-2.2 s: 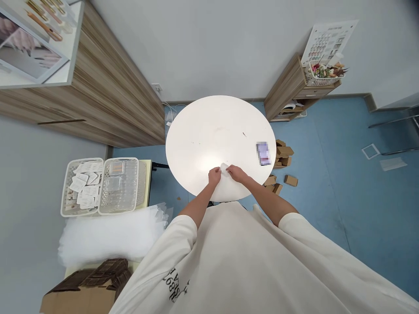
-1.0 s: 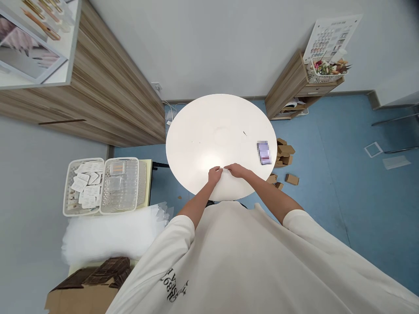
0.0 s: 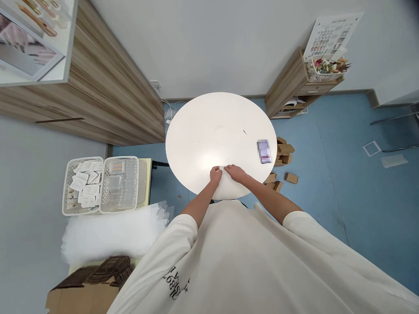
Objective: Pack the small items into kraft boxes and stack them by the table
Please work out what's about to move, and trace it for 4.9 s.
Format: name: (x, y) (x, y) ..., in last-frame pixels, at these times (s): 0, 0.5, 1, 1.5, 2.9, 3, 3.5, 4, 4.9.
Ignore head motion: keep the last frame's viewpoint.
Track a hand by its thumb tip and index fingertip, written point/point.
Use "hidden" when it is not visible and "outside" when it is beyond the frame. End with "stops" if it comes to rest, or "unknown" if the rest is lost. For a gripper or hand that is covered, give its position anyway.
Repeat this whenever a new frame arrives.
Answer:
small white card of press-on nails: hidden hidden hidden hidden hidden hidden hidden (76, 196) (207, 161)
left hand: (221, 172)/(219, 167) (220, 178)/(217, 170) (223, 174)/(221, 167) (216, 174)/(213, 168) (91, 200)/(87, 196) (90, 199)/(85, 196) (89, 197)/(85, 193) (73, 196)/(76, 191) (201, 163)/(204, 161)
right hand: (230, 175)/(224, 171) (234, 166)/(232, 162) (232, 170)/(229, 164) (234, 167)/(230, 163) (115, 194)/(109, 195) (111, 194)/(106, 195) (115, 191)/(110, 193) (115, 189)/(111, 189) (215, 155)/(213, 160)

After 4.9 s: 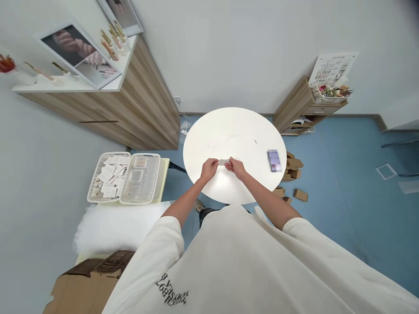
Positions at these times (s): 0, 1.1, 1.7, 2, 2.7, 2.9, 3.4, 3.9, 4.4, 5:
small white card of press-on nails: (222, 162) (235, 173) (235, 173) (236, 173) (235, 169) stops
left hand: (217, 163)/(219, 162) (232, 178)/(231, 172) (230, 171)/(229, 166) (230, 166)/(229, 161) (232, 164)/(232, 159) (231, 168)/(231, 163) (230, 177)/(231, 170) (231, 187)/(235, 176) (233, 187)/(236, 177) (230, 190)/(230, 177)
right hand: (230, 157)/(228, 162) (241, 174)/(240, 173) (245, 168)/(242, 164) (243, 165)/(241, 161) (244, 158)/(241, 159) (244, 161)/(241, 162) (242, 172)/(241, 168) (242, 184)/(239, 174) (241, 184)/(239, 172) (244, 186)/(241, 175)

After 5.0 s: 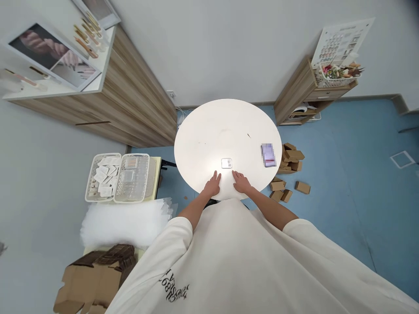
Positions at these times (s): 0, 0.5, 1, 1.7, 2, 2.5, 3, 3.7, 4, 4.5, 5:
translucent white foam wrap sheet: hidden hidden hidden (119, 230) (116, 229) (117, 231) (143, 223) (197, 183) (209, 176) (206, 173) (204, 170)
left hand: (220, 188)/(221, 174) (208, 196)/(210, 186) (173, 218)/(176, 207) (149, 239)/(151, 231) (148, 241)/(150, 230) (147, 240)/(149, 229) (160, 230)/(163, 219) (198, 197)/(200, 188) (212, 190)/(213, 182) (211, 192)/(213, 185) (206, 187)/(210, 178)
right hand: (235, 183)/(232, 171) (224, 189)/(222, 181) (183, 208)/(182, 200) (152, 229)/(153, 221) (149, 228)/(148, 220) (147, 223)/(148, 217) (169, 211)/(167, 205) (217, 173)/(218, 164) (234, 168)/(236, 160) (225, 180)/(221, 177) (228, 187)/(223, 180)

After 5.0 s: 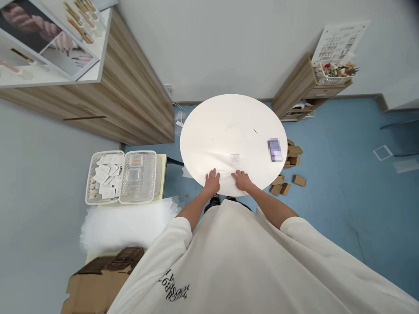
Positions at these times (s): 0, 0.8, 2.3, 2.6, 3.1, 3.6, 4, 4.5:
clear plastic hinged case: (235, 158) (235, 158) (234, 157) (238, 158) (235, 157) (253, 159) (247, 161) (245, 164)
small white card of press-on nails: (235, 158) (235, 158) (235, 157) (239, 158) (235, 157) (253, 159) (247, 161) (245, 164)
translucent white foam wrap sheet: (213, 166) (216, 163) (249, 155) (256, 148) (255, 147) (249, 148) (251, 148) (247, 150)
left hand: (216, 184)/(219, 174) (218, 179)/(220, 175) (232, 163)/(234, 153) (234, 162)/(240, 153) (236, 163)/(233, 155) (254, 165)/(251, 155) (247, 167)/(246, 157) (240, 170)/(241, 158)
right hand: (238, 182)/(232, 175) (244, 167)/(241, 164) (251, 171)/(248, 164) (254, 174)/(252, 166) (245, 171)/(247, 160) (240, 180)/(240, 171) (250, 181)/(246, 172) (256, 172)/(257, 166)

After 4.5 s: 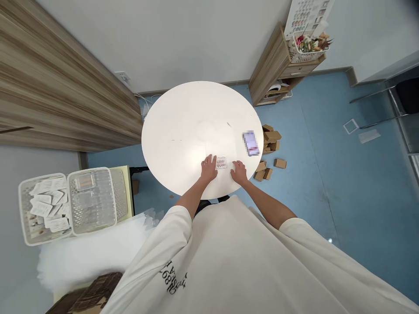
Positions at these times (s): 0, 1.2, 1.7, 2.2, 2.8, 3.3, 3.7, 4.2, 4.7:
clear plastic hinged case: (221, 163) (206, 163) (207, 167) (209, 166) (208, 166) hidden hidden hidden hidden
small white card of press-on nails: (221, 163) (206, 163) (207, 167) (209, 167) (208, 167) hidden hidden hidden hidden
translucent white foam wrap sheet: (220, 148) (203, 152) (203, 152) (207, 153) (205, 154) (206, 155) (207, 155) (208, 156) (206, 159)
left hand: (216, 170)/(216, 157) (200, 179)/(202, 166) (203, 176)/(202, 161) (206, 174)/(204, 162) (205, 170)/(201, 161) (205, 167)/(206, 166) (202, 166)/(206, 162) (205, 173)/(209, 163) (206, 177)/(207, 169)
right hand: (233, 170)/(234, 163) (210, 169)/(210, 156) (215, 179)/(214, 171) (220, 183)/(217, 179) (217, 173)/(217, 173) (214, 164)/(216, 163) (218, 163)/(218, 163) (219, 163)/(218, 159) (215, 175)/(210, 168)

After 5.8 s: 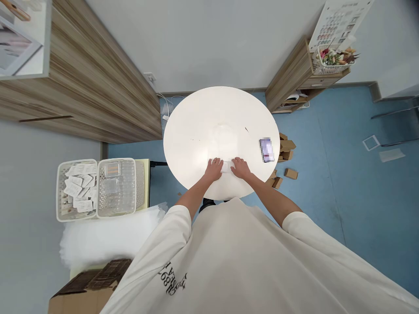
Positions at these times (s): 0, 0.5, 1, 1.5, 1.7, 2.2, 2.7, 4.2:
translucent white foam wrap sheet: (225, 157) (225, 157) (224, 160) (225, 157) (226, 157) (226, 158) (224, 156) (216, 153)
left hand: (220, 173)/(224, 162) (218, 174)/(222, 163) (221, 173)/(222, 169) (217, 168)/(220, 157) (219, 168)/(220, 156) (222, 167)/(224, 158) (223, 167)/(227, 158) (211, 166)/(207, 163)
right hand: (232, 167)/(232, 161) (231, 171)/(229, 161) (228, 173)/(223, 167) (234, 165)/(235, 157) (235, 165)/(239, 159) (233, 164)/(237, 162) (233, 165)/(235, 164) (223, 169)/(215, 164)

